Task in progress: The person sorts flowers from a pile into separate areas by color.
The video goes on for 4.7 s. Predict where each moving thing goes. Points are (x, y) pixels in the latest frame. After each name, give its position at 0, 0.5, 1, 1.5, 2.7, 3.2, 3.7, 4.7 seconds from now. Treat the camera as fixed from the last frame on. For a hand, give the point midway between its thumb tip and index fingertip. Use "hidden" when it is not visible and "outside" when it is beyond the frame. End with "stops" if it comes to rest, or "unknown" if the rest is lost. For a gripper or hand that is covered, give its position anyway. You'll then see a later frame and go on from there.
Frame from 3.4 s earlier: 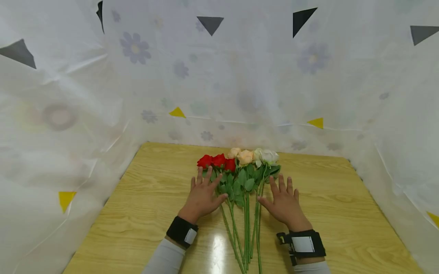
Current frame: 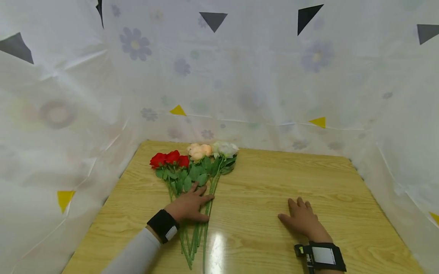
bunch of mixed roses: (194, 180) (202, 181) (200, 183) (202, 183) (214, 185) stops
red rose: (169, 189) (170, 189) (167, 191) (168, 191) (170, 192) (164, 195) (182, 186) (218, 165)
peach rose: (199, 180) (212, 182) (213, 185) (217, 186) (237, 195) stops
red rose: (178, 183) (197, 186) (199, 191) (204, 192) (220, 207) stops
left hand: (213, 208) (213, 206) (208, 205) (208, 205) (182, 205) (169, 210) unknown
right hand: (286, 208) (305, 209) unknown

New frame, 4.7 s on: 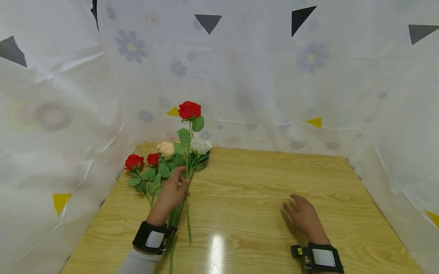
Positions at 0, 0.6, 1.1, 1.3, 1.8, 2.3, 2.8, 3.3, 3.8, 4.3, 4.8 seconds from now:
red rose: (187, 161) (222, 162) (239, 171) (243, 176) (246, 176) (274, 180) (325, 189) (349, 198) (346, 201) (345, 196) (345, 196)
peach rose: (169, 171) (169, 171) (169, 171) (169, 171) (169, 171) (169, 171) (169, 171) (169, 171) (169, 171) (167, 185) (162, 186)
left hand: (189, 174) (224, 180) (240, 190) (243, 192) (242, 193) (221, 191) (187, 185) (164, 196) (173, 213) (166, 212) (158, 208)
right hand: (289, 200) (274, 182) (247, 178) (244, 180) (248, 181) (277, 182) (331, 190) (357, 202) (355, 205) (353, 203) (352, 199)

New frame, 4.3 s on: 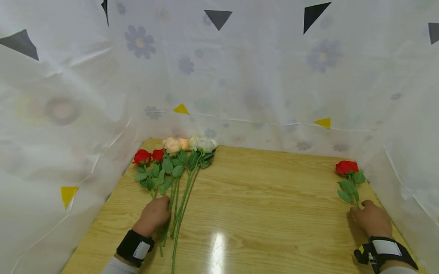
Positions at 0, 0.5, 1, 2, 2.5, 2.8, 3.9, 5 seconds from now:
peach rose: (174, 180) (169, 181) (166, 181) (169, 177) (165, 180) (164, 180) (161, 183) (162, 175)
left hand: (170, 209) (162, 204) (162, 201) (165, 197) (164, 200) (163, 202) (162, 206) (154, 200)
right hand: (361, 207) (361, 203) (361, 199) (355, 199) (355, 200) (354, 200) (352, 202) (348, 203)

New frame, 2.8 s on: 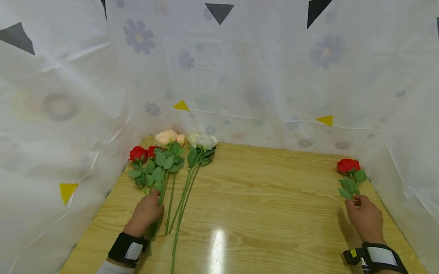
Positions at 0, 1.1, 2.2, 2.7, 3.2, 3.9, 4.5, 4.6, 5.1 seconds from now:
peach rose: (164, 178) (160, 181) (162, 173) (163, 169) (170, 154) (217, 145) (253, 154) (253, 154) (258, 154)
left hand: (163, 199) (162, 203) (154, 198) (157, 194) (171, 183) (218, 180) (244, 195) (244, 196) (248, 198)
right hand: (355, 199) (353, 200) (349, 201) (347, 201) (336, 196) (288, 173) (253, 171) stops

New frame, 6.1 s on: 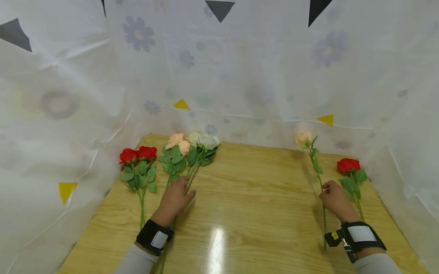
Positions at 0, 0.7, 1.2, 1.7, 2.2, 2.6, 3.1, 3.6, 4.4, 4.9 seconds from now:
peach rose: (321, 183) (323, 194) stops
white rose: (193, 175) (193, 175) (192, 177) (192, 176) (191, 176) (191, 175) (192, 175) (191, 174) (189, 171) (195, 154)
left hand: (194, 184) (186, 194) (181, 200) (181, 200) (181, 196) (179, 215) (174, 213) (174, 210) (178, 198) (186, 192)
right hand: (325, 191) (329, 201) (328, 200) (333, 196) (332, 194) (330, 195) (328, 194) (327, 194) (322, 192) (315, 187)

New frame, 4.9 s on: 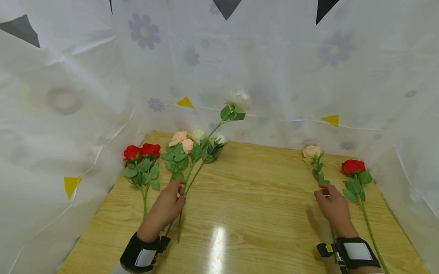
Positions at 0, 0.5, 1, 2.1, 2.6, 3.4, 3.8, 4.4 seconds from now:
white rose: (198, 152) (219, 151) (239, 151) (277, 180) (284, 189) (284, 195) stops
left hand: (189, 190) (213, 185) (236, 189) (231, 191) (207, 183) (188, 184) (156, 193) (140, 210)
right hand: (319, 188) (292, 177) (263, 164) (279, 174) (288, 188) (288, 193) stops

